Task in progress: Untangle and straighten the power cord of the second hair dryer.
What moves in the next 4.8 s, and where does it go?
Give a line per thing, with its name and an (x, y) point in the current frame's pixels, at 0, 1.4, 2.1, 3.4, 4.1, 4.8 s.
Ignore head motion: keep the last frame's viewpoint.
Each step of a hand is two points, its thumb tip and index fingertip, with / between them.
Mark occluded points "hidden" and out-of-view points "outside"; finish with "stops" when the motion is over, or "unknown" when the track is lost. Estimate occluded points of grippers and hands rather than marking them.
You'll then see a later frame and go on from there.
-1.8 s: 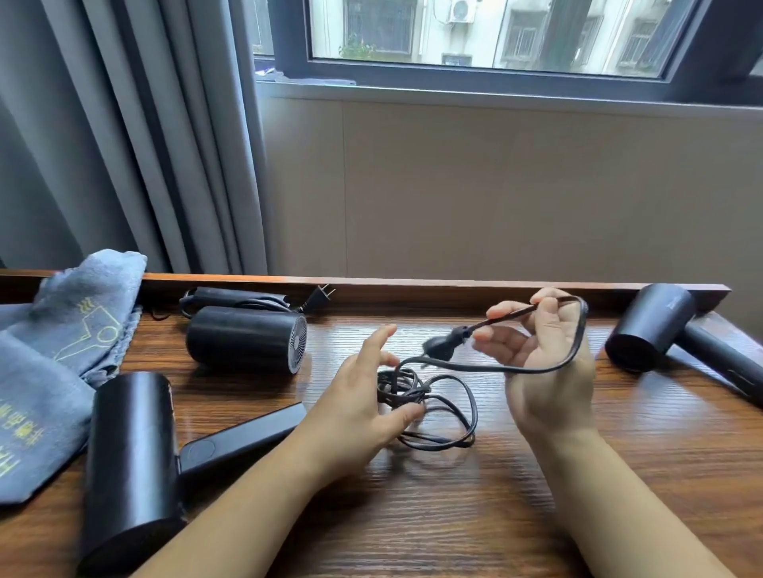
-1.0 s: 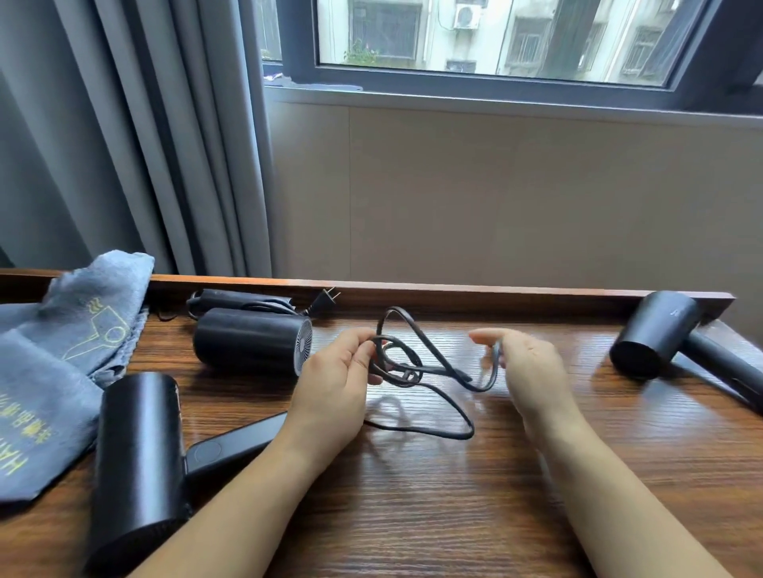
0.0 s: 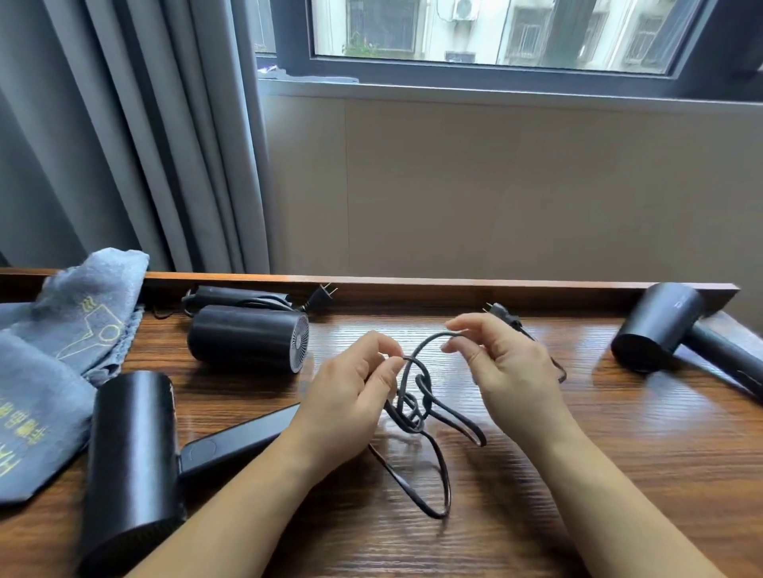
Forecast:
black power cord with plug: (420, 403) (404, 398) (413, 366) (410, 394) (409, 397) (419, 384)
left hand: (396, 358)/(401, 366) (365, 334)/(371, 337) (392, 366)/(403, 346) (370, 352)/(392, 335) (378, 369)/(396, 333) (375, 363)/(388, 327)
right hand: (455, 340)/(447, 332) (457, 335)/(441, 312) (424, 374)/(426, 367) (460, 337)/(455, 319) (420, 405)/(430, 395) (573, 284)/(562, 321)

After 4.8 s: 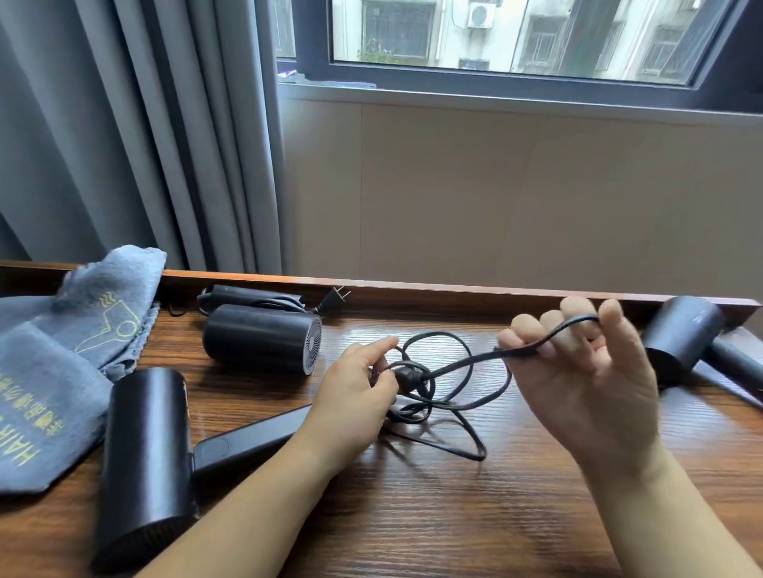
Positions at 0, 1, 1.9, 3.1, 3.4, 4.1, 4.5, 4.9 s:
black power cord with plug: (434, 391) (425, 407) (421, 359) (428, 371) (406, 361) (414, 385) (436, 376) (429, 425)
left hand: (388, 368)/(402, 332) (388, 361)/(412, 334) (365, 327)/(378, 300) (417, 364)/(424, 347) (381, 328)/(382, 324) (406, 353)/(390, 338) (426, 375)/(437, 343) (438, 390)/(431, 402)
right hand: (597, 296)/(584, 333) (509, 320)/(498, 311) (452, 366)/(465, 361) (440, 369)/(442, 359) (432, 391)/(430, 392) (430, 388)/(431, 383) (438, 361)/(464, 367) (468, 348)/(458, 343)

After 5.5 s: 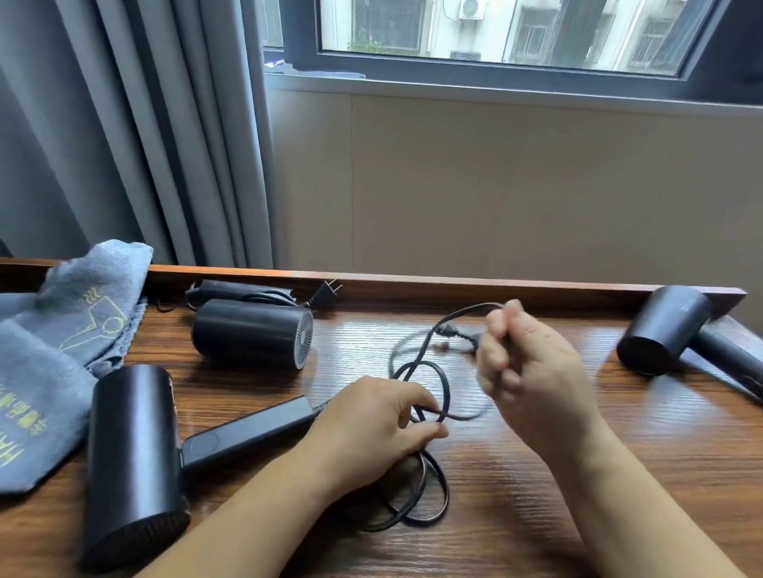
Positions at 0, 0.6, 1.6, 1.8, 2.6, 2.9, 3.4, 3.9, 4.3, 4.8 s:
black power cord with plug: (429, 417) (412, 427) (426, 411) (430, 406) (432, 411) (399, 390) (394, 376) (428, 387) (404, 388) (423, 369)
left hand: (451, 426)/(439, 410) (430, 380)/(416, 407) (438, 388)/(433, 384) (439, 394)/(419, 368) (402, 379)/(423, 362) (351, 342)/(369, 317) (340, 318)/(354, 303) (464, 438)/(441, 328) (346, 317)/(356, 338) (324, 306)/(335, 312)
right hand: (510, 300)/(501, 332) (429, 362)/(413, 358) (429, 362)/(422, 364) (457, 334)/(449, 339) (555, 305)/(545, 303) (491, 333)/(487, 339) (423, 393)/(443, 406) (443, 348)/(418, 358) (460, 339)/(453, 367) (575, 289)/(545, 310)

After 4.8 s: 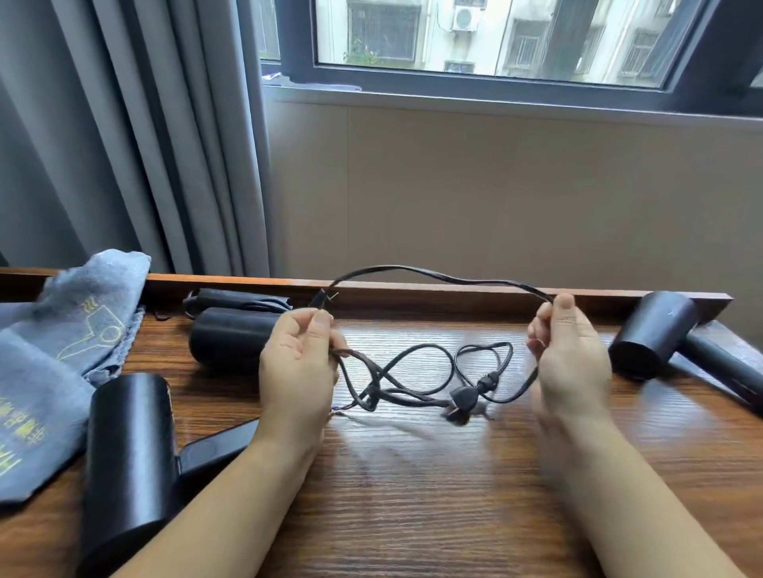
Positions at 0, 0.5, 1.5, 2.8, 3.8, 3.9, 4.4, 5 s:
black power cord with plug: (417, 375) (396, 405) (443, 362) (411, 397) (396, 405) (396, 406) (412, 418) (413, 408)
left hand: (320, 314)/(330, 320) (350, 318)/(361, 325) (349, 322)/(371, 404) (400, 372)/(410, 354) (342, 310)/(340, 360) (338, 315)/(350, 359) (412, 370)/(412, 354) (343, 326)/(353, 331)
right hand: (564, 295)/(535, 316) (441, 362)/(423, 332) (537, 305)/(531, 313) (406, 387)/(427, 359) (437, 382)/(412, 383) (430, 376)/(420, 379) (415, 375)/(402, 370) (439, 357)/(418, 347)

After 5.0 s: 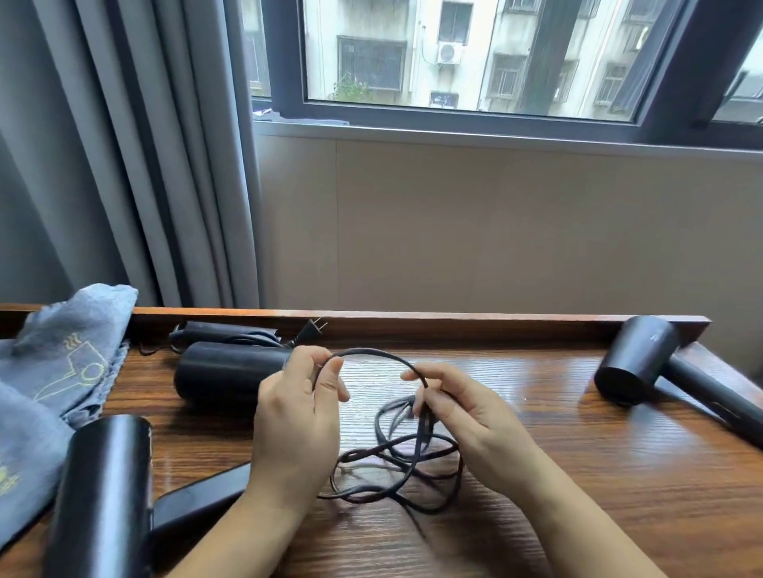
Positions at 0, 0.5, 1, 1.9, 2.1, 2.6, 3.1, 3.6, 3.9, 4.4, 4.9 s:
black power cord with plug: (401, 446) (399, 447) (407, 426) (396, 426) (399, 436) (397, 429) (405, 427) (382, 386) (388, 380) (416, 372) (399, 358)
left hand: (329, 362)/(339, 367) (358, 378)/(371, 358) (364, 388)/(376, 324) (363, 389)/(390, 331) (391, 401)/(395, 375) (329, 356)/(326, 327) (445, 475)/(427, 417) (389, 399)/(398, 379) (404, 423)/(414, 396) (353, 371)/(370, 357) (340, 354)/(363, 337)
right hand: (426, 391)/(405, 381) (409, 406)/(413, 381) (425, 387)/(416, 375) (428, 385)/(415, 375) (416, 402)/(403, 384) (440, 377)/(431, 358) (421, 402)/(412, 379) (448, 375)/(457, 357) (411, 392)/(416, 406) (580, 336)/(573, 348) (523, 370)/(543, 317)

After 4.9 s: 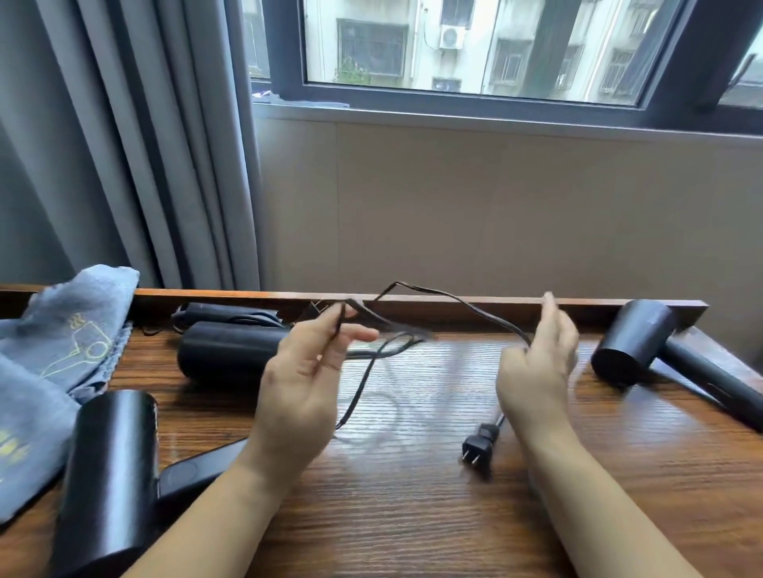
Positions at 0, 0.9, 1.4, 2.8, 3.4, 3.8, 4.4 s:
black power cord with plug: (399, 336) (413, 355) (406, 383) (404, 387) (393, 364) (400, 369) (387, 376)
left hand: (341, 330)/(364, 313) (359, 341)/(331, 313) (384, 367)/(375, 321) (309, 329)/(356, 351) (343, 344)/(378, 368) (357, 350)/(384, 375) (337, 336)/(358, 361)
right hand: (521, 349)/(543, 298) (524, 315)/(499, 307) (462, 326)/(417, 351) (514, 359)/(508, 349) (457, 196)/(449, 188) (413, 299)/(400, 288) (390, 417)/(379, 433)

